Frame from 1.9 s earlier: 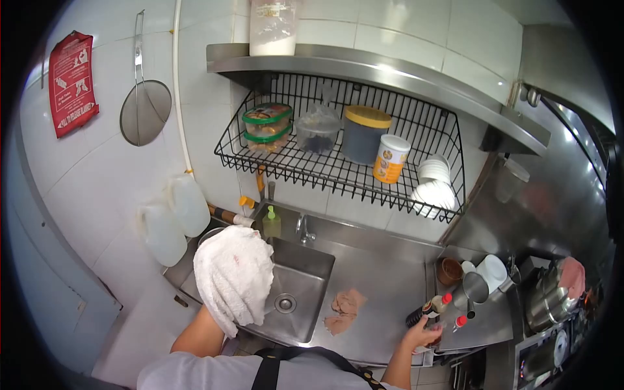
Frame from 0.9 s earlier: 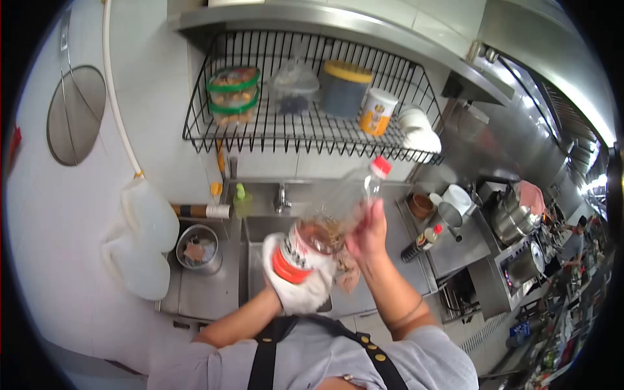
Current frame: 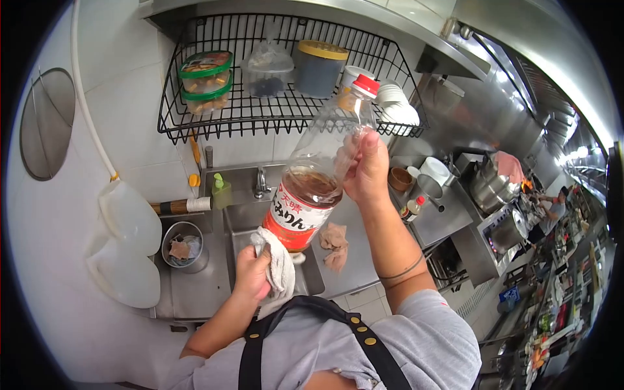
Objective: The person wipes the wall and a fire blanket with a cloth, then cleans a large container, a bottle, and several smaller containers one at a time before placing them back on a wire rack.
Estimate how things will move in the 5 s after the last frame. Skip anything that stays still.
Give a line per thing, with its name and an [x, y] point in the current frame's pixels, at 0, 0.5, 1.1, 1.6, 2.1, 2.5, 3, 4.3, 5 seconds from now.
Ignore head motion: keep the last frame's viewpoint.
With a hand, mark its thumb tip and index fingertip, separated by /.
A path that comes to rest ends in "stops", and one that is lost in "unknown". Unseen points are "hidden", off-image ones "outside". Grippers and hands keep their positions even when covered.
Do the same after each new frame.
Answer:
white cleaning cloth: [278, 265] [278, 226] [264, 206] [237, 210] [253, 177] [249, 214] [250, 209] [168, 252] [158, 333]
large clear mirin bottle with red label: [319, 171] [272, 190] [301, 225] [334, 181] [317, 185] [327, 159] [335, 158] outside outside
left hand: [269, 243]/[275, 234] [292, 191]/[285, 167] [261, 158]/[313, 161] [248, 232]/[255, 188] [295, 232]/[291, 178] [257, 224]/[258, 184] [295, 219]/[271, 184] [155, 261]/[153, 242] [184, 321]/[192, 277]
right hand: [377, 133]/[360, 147] [301, 186]/[303, 202] [327, 184]/[323, 210] [396, 148]/[375, 171] [389, 139]/[359, 165] [424, 123]/[382, 105] [370, 114]/[340, 110] outside outside

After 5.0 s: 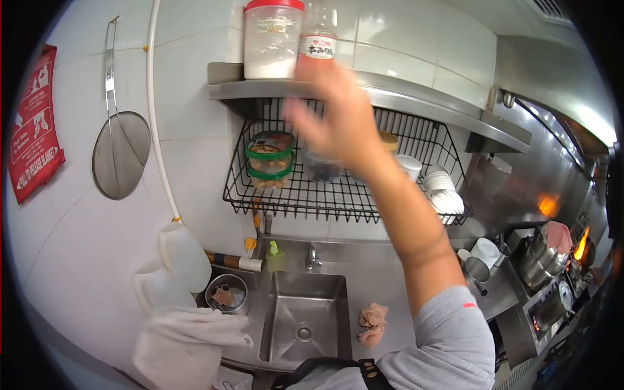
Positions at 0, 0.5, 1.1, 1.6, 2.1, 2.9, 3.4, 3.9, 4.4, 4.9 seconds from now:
white cleaning cloth: [185, 346] [275, 318] [194, 335] [205, 327] [230, 151] [425, 125] [275, 110] [277, 160] [363, 49] [409, 99]
large clear mirin bottle with red label: [318, 41] [318, 41] [316, 39] [373, 25] [546, 239] [561, 301] [562, 297] [554, 281] [552, 280] [544, 294]
left hand: [209, 346]/[226, 320] [299, 269]/[279, 246] [220, 320]/[209, 307] [214, 313]/[215, 298] [210, 109]/[223, 98] [456, 119]/[446, 114] [283, 83]/[276, 81] [269, 63]/[275, 62] [378, 24]/[368, 22] [433, 105]/[425, 98]
right hand: [299, 109]/[303, 81] [424, 167]/[424, 150] [290, 23]/[308, 17] outside [567, 260]/[576, 244] [569, 315]/[581, 297] [578, 313]/[591, 289] [570, 297]/[578, 271] [566, 296]/[574, 272] [547, 307]/[560, 288]

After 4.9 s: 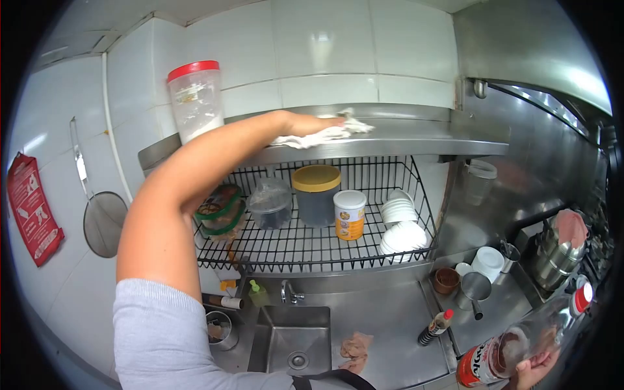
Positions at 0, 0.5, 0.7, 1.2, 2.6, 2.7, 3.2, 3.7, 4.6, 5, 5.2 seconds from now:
white cleaning cloth: [322, 135] [234, 170] [172, 178] [228, 224] [185, 316] [192, 313] [184, 341] [188, 330] [472, 130] [450, 138] [294, 162]
large clear mirin bottle with red label: [527, 341] [518, 318] [522, 311] [453, 309] [302, 228] [290, 133] [241, 85] stops
left hand: [348, 136]/[349, 125] [225, 169]/[223, 142] [164, 173]/[161, 156] [220, 241]/[214, 222] [173, 314]/[172, 292] [170, 312]/[178, 293] [163, 334]/[177, 320] [169, 324]/[182, 311] [178, 155]/[180, 150] [160, 145]/[161, 141] [160, 147]/[161, 141]
right hand: [521, 366]/[548, 336] [533, 348]/[547, 326] [540, 330]/[553, 310] [449, 337]/[475, 332] [248, 238]/[316, 252] [205, 85]/[267, 88] [211, 80]/[228, 63] [166, 197]/[155, 180] [475, 115]/[475, 92] [418, 120]/[429, 128] [233, 164]/[240, 135]

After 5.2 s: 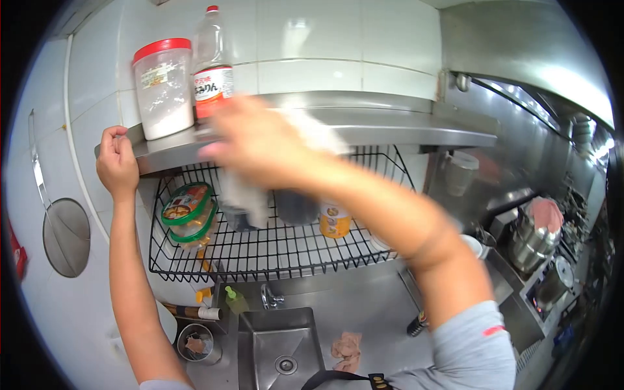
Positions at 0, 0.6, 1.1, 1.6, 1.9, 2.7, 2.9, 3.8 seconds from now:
white cleaning cloth: [288, 151] [432, 149] [519, 293] [479, 318] [456, 319] [445, 311] [434, 311] [449, 318]
dark sauce bottle with red cap: [418, 324] [418, 324] [418, 324] [420, 315] [399, 309] [406, 313] [409, 314] [412, 324]
left hand: [121, 138]/[122, 131] [113, 140]/[118, 133] [363, 324]/[362, 315] [440, 319]/[433, 301] [427, 311]/[425, 298] [450, 315]/[420, 283] [448, 323]/[428, 287] [452, 328]/[424, 301]
right hand: [213, 154]/[220, 119] [429, 145]/[424, 121] [514, 293]/[516, 291] [481, 344]/[477, 325] [452, 320]/[453, 300] [442, 320]/[438, 303] [434, 318]/[424, 311] [422, 361]/[427, 309]

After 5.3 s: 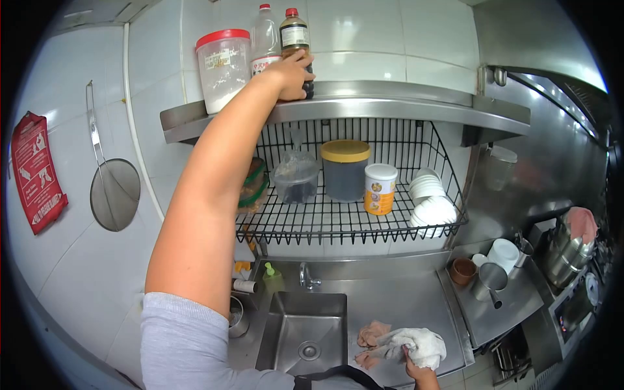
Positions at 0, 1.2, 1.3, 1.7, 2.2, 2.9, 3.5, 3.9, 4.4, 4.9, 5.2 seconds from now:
white cleaning cloth: [415, 347] [478, 307] [480, 315] [501, 314] [438, 333] [394, 356] [425, 338] [446, 330] [447, 323] [415, 340] [418, 339]
dark sauce bottle with red cap: [296, 54] [301, 66] stops
green-lidded plastic tub: [253, 177] [253, 177] [253, 177] [251, 176] [245, 175] [244, 175] [240, 182] [240, 183] [232, 189] [237, 177] [244, 173]
green-lidded plastic tub: [253, 199] [253, 199] [253, 199] [253, 199] [251, 197] [251, 199] [247, 207] [247, 207] [240, 215] [243, 196] [250, 196]
left hand: [302, 95]/[313, 75] [353, 179]/[335, 148] [343, 178]/[330, 148] [252, 185]/[233, 162] [252, 198]/[216, 173] [251, 196]/[240, 184] [247, 206]/[237, 198] [253, 212]/[235, 195] [218, 210]/[196, 195] [254, 205]/[226, 176] [258, 194]/[218, 172]
right hand: [403, 346]/[401, 339] [469, 328]/[467, 313] [468, 326]/[467, 317] [485, 322]/[487, 315] [440, 334]/[437, 331] [415, 333]/[405, 335] [426, 325]/[426, 312] [441, 318]/[441, 308] [441, 318]/[435, 307] [392, 344]/[402, 325] [391, 335]/[389, 333]

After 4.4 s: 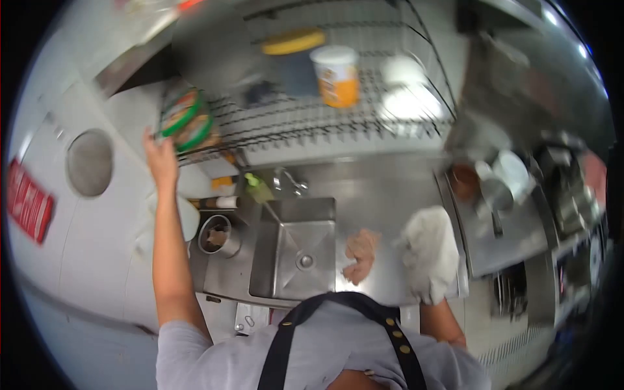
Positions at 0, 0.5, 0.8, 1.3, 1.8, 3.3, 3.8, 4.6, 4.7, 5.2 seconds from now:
white cleaning cloth: [429, 252] [390, 267] [393, 266] [384, 258] [378, 254] [342, 232] [350, 247] [385, 203] [389, 201] [370, 235]
green-lidded plastic tub: [181, 112] [191, 98] [191, 91] [190, 89] [197, 88] [263, 188] [315, 222] [358, 257] [352, 250] [340, 243]
green-lidded plastic tub: [197, 135] [201, 114] [204, 112] [204, 109] [211, 108] [199, 129] stops
left hand: [166, 138]/[147, 132] [206, 121]/[176, 101] [205, 109]/[167, 100] [205, 117]/[171, 98] [207, 115]/[181, 92] [275, 237]/[229, 206] [298, 248]/[303, 218] [349, 274]/[341, 237] [340, 268]/[335, 232] [332, 258]/[325, 219]
right hand: [422, 244]/[417, 227] [363, 267]/[375, 245] [361, 257]/[361, 253] [382, 242]/[371, 244] [362, 244]/[356, 237] [304, 226]/[308, 195] [347, 231]/[348, 217] [373, 199]/[371, 183] [392, 184]/[387, 177] [338, 250]/[336, 211]

